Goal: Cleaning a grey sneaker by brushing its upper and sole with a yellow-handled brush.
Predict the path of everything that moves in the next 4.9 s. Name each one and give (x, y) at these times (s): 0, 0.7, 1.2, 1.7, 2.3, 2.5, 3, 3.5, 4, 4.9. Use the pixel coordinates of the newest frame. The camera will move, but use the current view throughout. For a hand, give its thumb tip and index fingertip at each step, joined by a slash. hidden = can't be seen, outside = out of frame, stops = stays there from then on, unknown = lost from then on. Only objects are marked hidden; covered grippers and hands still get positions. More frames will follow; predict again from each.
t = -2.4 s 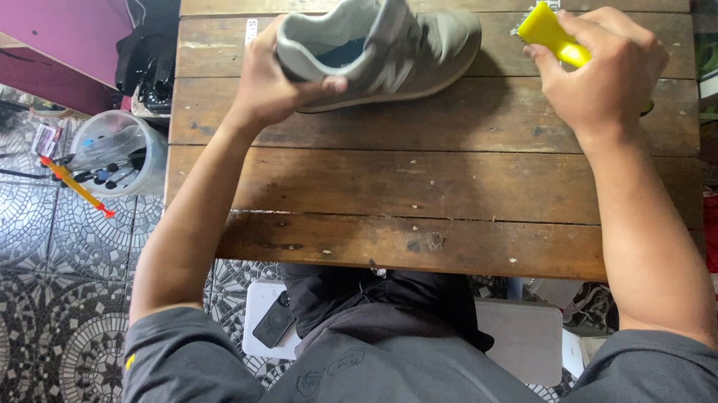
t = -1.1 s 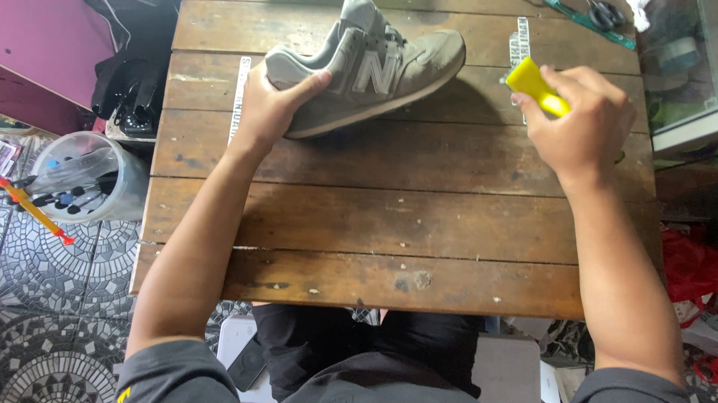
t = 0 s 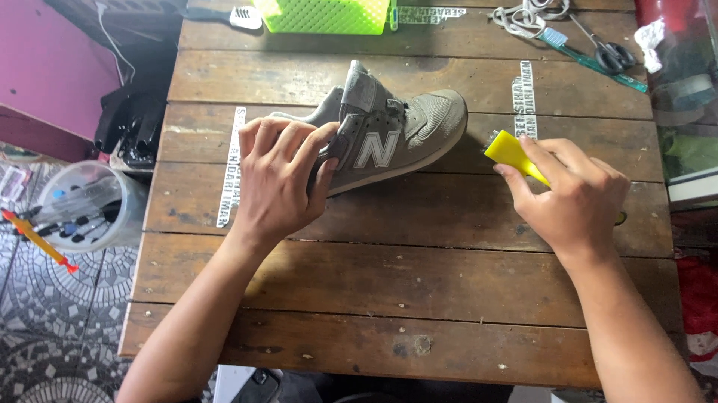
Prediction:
grey sneaker: (372, 143) (389, 161) (389, 172) (398, 182) (389, 174) (388, 174) (389, 179) (393, 189) stops
yellow-handled brush: (532, 167) (526, 170) (540, 164) (520, 190) (415, 211) (398, 221) (418, 219) (474, 207) (534, 158) (520, 152)
left hand: (333, 158)/(337, 130) (392, 158)/(350, 170) (385, 183)/(364, 168) (394, 199)/(365, 177) (369, 185)/(364, 180) (383, 187)/(369, 179) (387, 188)/(372, 179) (393, 196)/(365, 186) (389, 195)/(375, 188) (388, 191)/(385, 181)
right hand: (502, 162)/(521, 141) (498, 166)/(514, 144) (511, 158)/(531, 135) (468, 204)/(508, 158) (371, 204)/(385, 212) (349, 218)/(372, 227) (361, 216)/(381, 222) (422, 196)/(440, 215) (504, 159)/(514, 144) (491, 153)/(497, 141)

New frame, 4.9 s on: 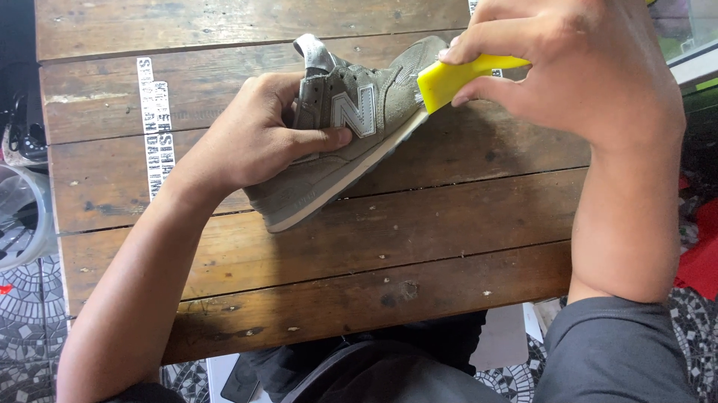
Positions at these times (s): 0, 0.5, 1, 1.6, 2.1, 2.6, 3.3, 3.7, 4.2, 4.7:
yellow-handled brush: (488, 65) (502, 53) (507, 45) (514, 36) (518, 27) (522, 18) (525, 51) (531, 32) (527, 50) (477, 83)
left hand: (347, 135)/(342, 124) (345, 137)/(342, 123) (347, 138)/(344, 125) (352, 141)/(321, 141) (346, 136)/(345, 126) (344, 136)/(342, 124) (347, 138)/(339, 132) (350, 141)/(325, 140) (350, 139)/(313, 142) (347, 136)/(314, 135)

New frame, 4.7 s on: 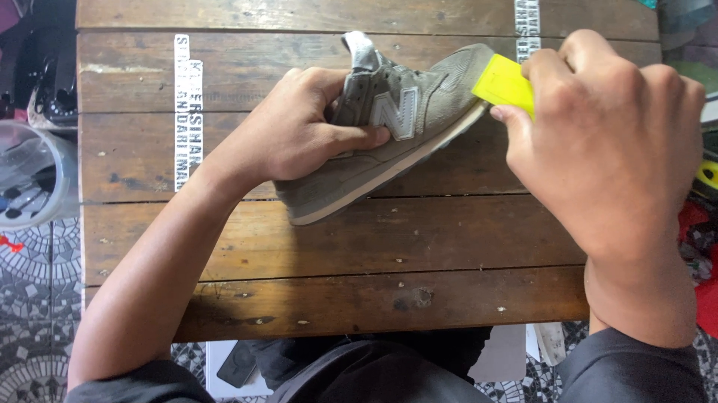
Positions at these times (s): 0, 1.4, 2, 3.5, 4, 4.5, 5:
grey sneaker: (384, 130) (394, 128) (396, 127) (395, 117) (404, 140) (411, 140) (419, 168)
yellow-handled brush: (525, 94) (441, 188) (406, 202) (390, 195) (472, 224) (414, 235) (441, 236)
left hand: (385, 134)/(352, 129) (381, 130)/(353, 122) (382, 129)/(345, 121) (383, 128)/(351, 121) (403, 152)/(365, 146) (404, 160)/(369, 147) (391, 225)/(344, 202)
right hand: (501, 107)/(555, 91) (410, 159)/(428, 148) (362, 195)/(384, 167) (342, 196)/(349, 174) (425, 237)/(430, 210) (370, 243)/(375, 215) (420, 250)/(421, 223)

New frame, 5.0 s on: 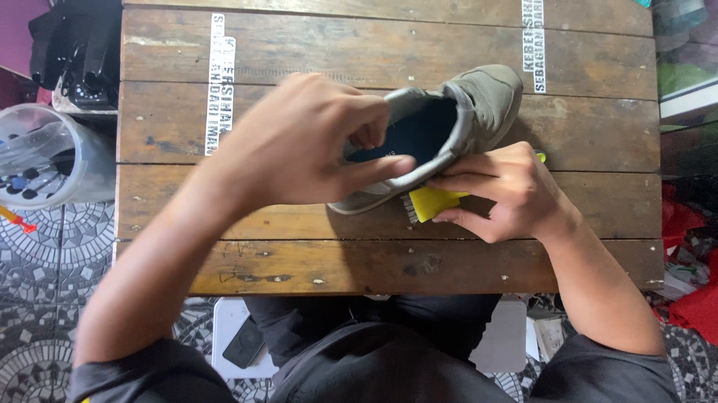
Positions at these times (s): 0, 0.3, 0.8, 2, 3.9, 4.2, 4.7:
grey sneaker: (432, 134) (420, 126) (406, 98) (410, 98) (379, 50) (360, 62) (351, 71)
yellow-handled brush: (451, 196) (458, 183) (487, 146) (485, 152) (505, 136) (497, 141) (494, 145)
left hand: (411, 168)/(368, 152) (345, 210)/(354, 150) (385, 203)/(383, 154) (284, 95)/(297, 133) outside outside (333, 68)/(320, 77)
right hand: (431, 210)/(433, 183) (437, 203)/(443, 177) (458, 153)/(462, 128) (455, 160)/(465, 143) (473, 145)/(483, 118) (466, 152)/(475, 124) (464, 155)/(473, 127)

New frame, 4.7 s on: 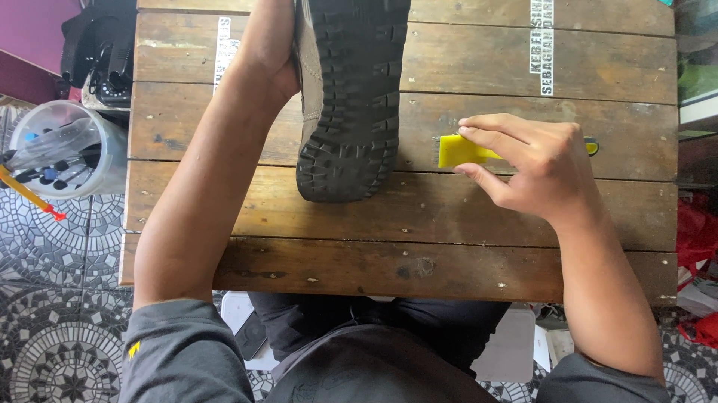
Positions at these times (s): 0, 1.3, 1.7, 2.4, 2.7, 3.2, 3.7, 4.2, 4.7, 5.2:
grey sneaker: (352, 73) (374, 149) (375, 133) (413, 150) (414, 149) (397, 132) (401, 143) (404, 146) stops
yellow-handled brush: (487, 150) (442, 171) (441, 160) (574, 121) (565, 125) (562, 117) (577, 100) (575, 104) (575, 112) (577, 113)
left hand: (332, 71)/(320, 79) (385, 58)/(389, 66) (381, 267)/(323, 155) (362, 210)/(373, 113) (359, 209)/(363, 114) (361, 188)/(327, 89) (359, 188)/(339, 100) (360, 190)/(340, 103) (359, 191)/(341, 106) (359, 192)/(340, 111)
right hand: (457, 159)/(466, 131) (413, 177)/(428, 150) (404, 162)/(424, 135) (529, 119)/(561, 82) (523, 130)/(557, 89) (534, 126)/(576, 83) (551, 120)/(591, 83) (551, 129)/(591, 88) (549, 136)/(594, 95) (549, 137)/(594, 95)

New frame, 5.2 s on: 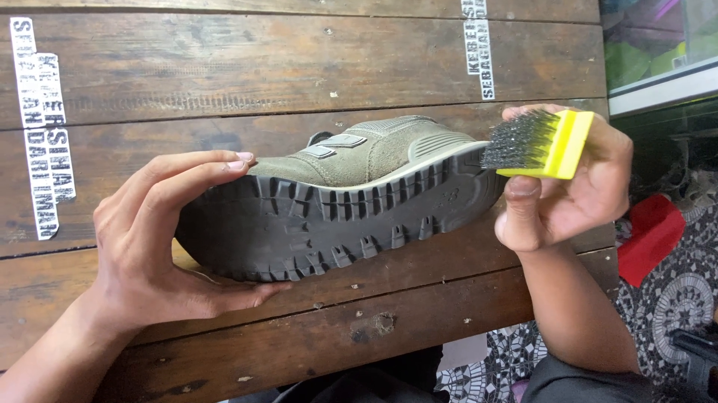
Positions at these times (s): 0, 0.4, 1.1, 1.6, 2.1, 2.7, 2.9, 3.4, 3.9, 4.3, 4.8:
grey sneaker: (339, 199) (340, 199) (299, 165) (310, 165) (310, 172) (318, 162) stops
yellow-handled brush: (547, 146) (544, 144) (459, 180) (443, 189) (437, 193) (437, 187) (441, 186) (444, 188) (445, 197) (442, 194) (450, 193)
left hand: (285, 275)/(233, 169) (285, 267)/(237, 166) (270, 242)/(220, 146) (271, 235)/(248, 161) (265, 241)/(250, 164) (273, 234)/(253, 164) (275, 232)/(257, 166) stops
right hand: (518, 178)/(563, 121) (516, 174)/(561, 118) (412, 180)/(437, 152) (403, 193)/(417, 172) (397, 193)/(414, 178) (400, 193)/(419, 180) (400, 191)/(423, 175) (402, 190)/(427, 174) (400, 195)/(426, 180) (401, 192)/(426, 185) (404, 193)/(430, 187)

